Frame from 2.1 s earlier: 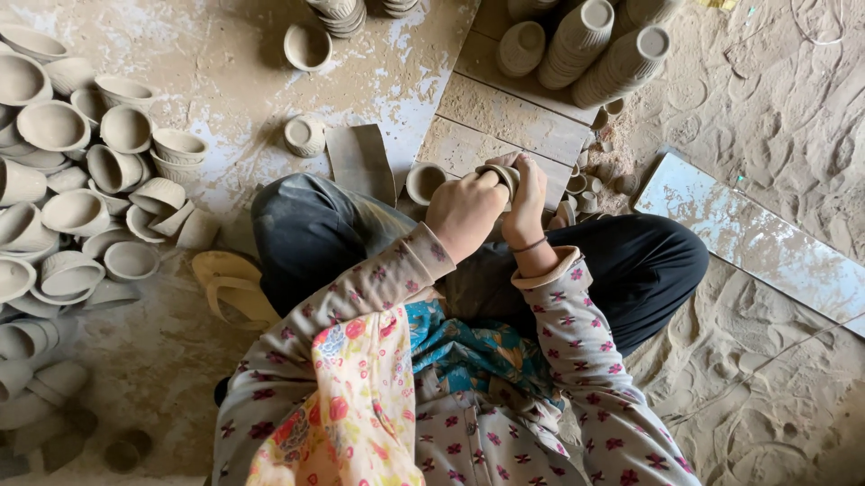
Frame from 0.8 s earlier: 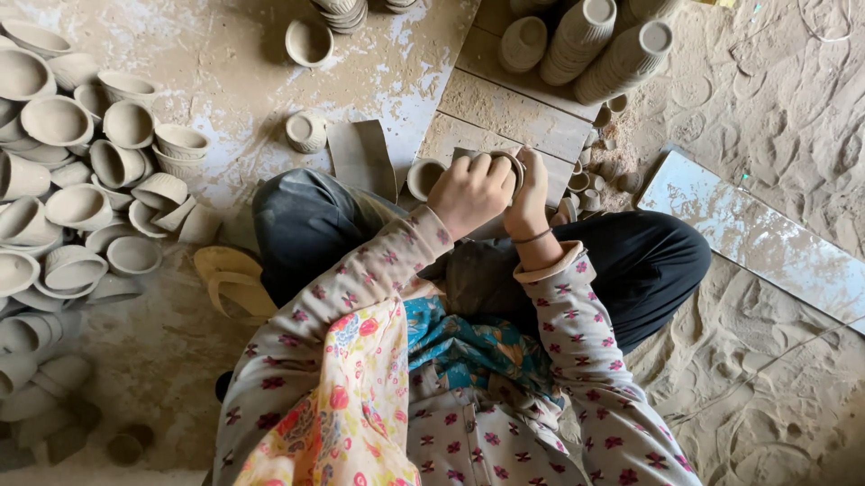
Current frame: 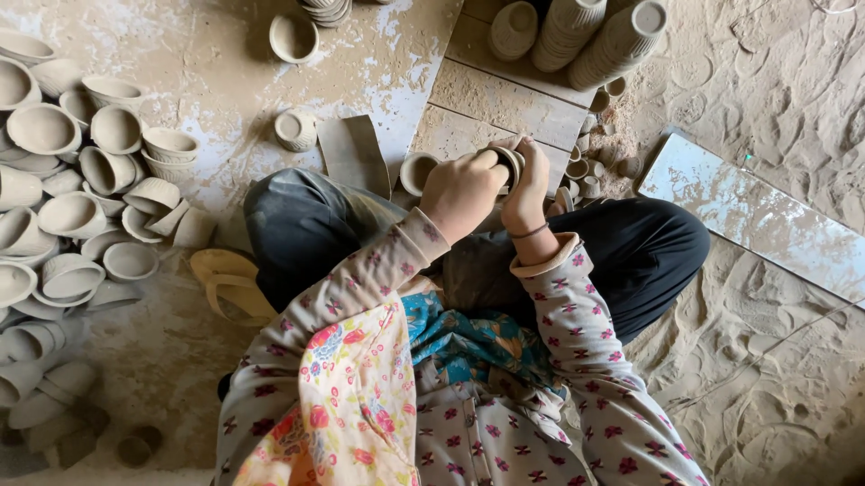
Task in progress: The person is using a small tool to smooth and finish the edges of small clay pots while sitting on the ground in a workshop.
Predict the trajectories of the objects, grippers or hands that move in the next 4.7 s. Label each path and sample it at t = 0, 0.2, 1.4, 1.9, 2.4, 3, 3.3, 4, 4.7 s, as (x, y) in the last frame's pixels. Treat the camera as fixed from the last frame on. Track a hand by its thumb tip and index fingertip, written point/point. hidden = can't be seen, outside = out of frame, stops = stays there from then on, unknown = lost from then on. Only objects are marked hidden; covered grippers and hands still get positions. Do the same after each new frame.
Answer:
small folded piece of sandpaper: (492, 158) (458, 153) (463, 146) (490, 163) (456, 149) (489, 158) (459, 149) (466, 148) (416, 153)
left hand: (494, 178)/(496, 180) (492, 170)/(488, 176) (492, 168)/(488, 168) (494, 189)/(497, 185) (486, 169)/(483, 171) (493, 185)/(494, 186) (492, 169)/(486, 173) (498, 175)/(492, 179) (439, 154)/(445, 150)

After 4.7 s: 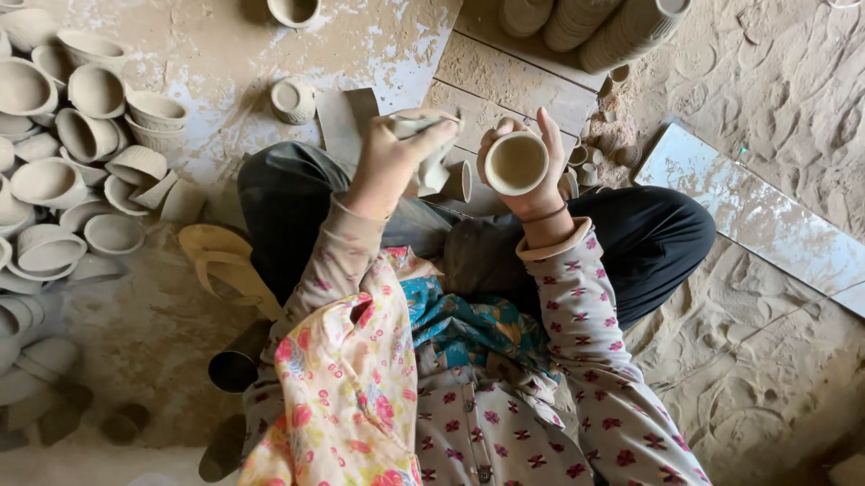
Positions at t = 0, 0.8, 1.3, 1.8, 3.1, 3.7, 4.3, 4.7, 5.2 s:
small clay pot: (516, 162) (510, 149) (509, 157) (512, 155) (503, 165) (495, 162) (519, 161) (525, 169) (521, 156)
small folded piece of sandpaper: (424, 131) (442, 147) (487, 161) (469, 135) (475, 149) (463, 132) (444, 125) (435, 116) (476, 154)
left hand: (449, 133)/(455, 129) (442, 162)/(447, 144) (500, 184)/(502, 172) (488, 169)/(486, 166) (484, 179)/(497, 149) (469, 159)/(476, 129) (450, 147)/(457, 121) (440, 138)/(445, 112) (478, 187)/(499, 156)
right hand: (546, 112)/(503, 136) (536, 111)/(516, 119) (530, 121)/(511, 132) (543, 120)/(518, 126) (509, 141)/(492, 146) (508, 139)/(492, 139) (533, 120)/(500, 139) (537, 122)/(511, 147) (556, 111)/(513, 128)

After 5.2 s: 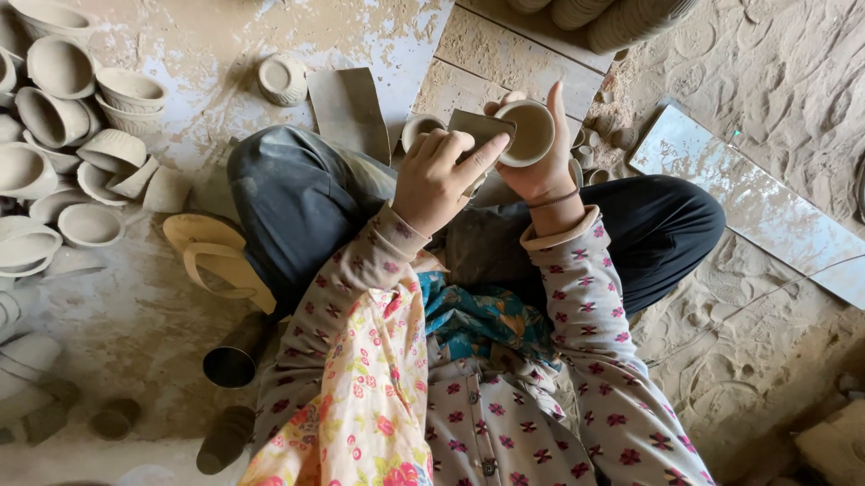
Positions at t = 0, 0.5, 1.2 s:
right hand: (563, 85)/(518, 103) (570, 83)/(540, 111) (570, 97)/(541, 121)

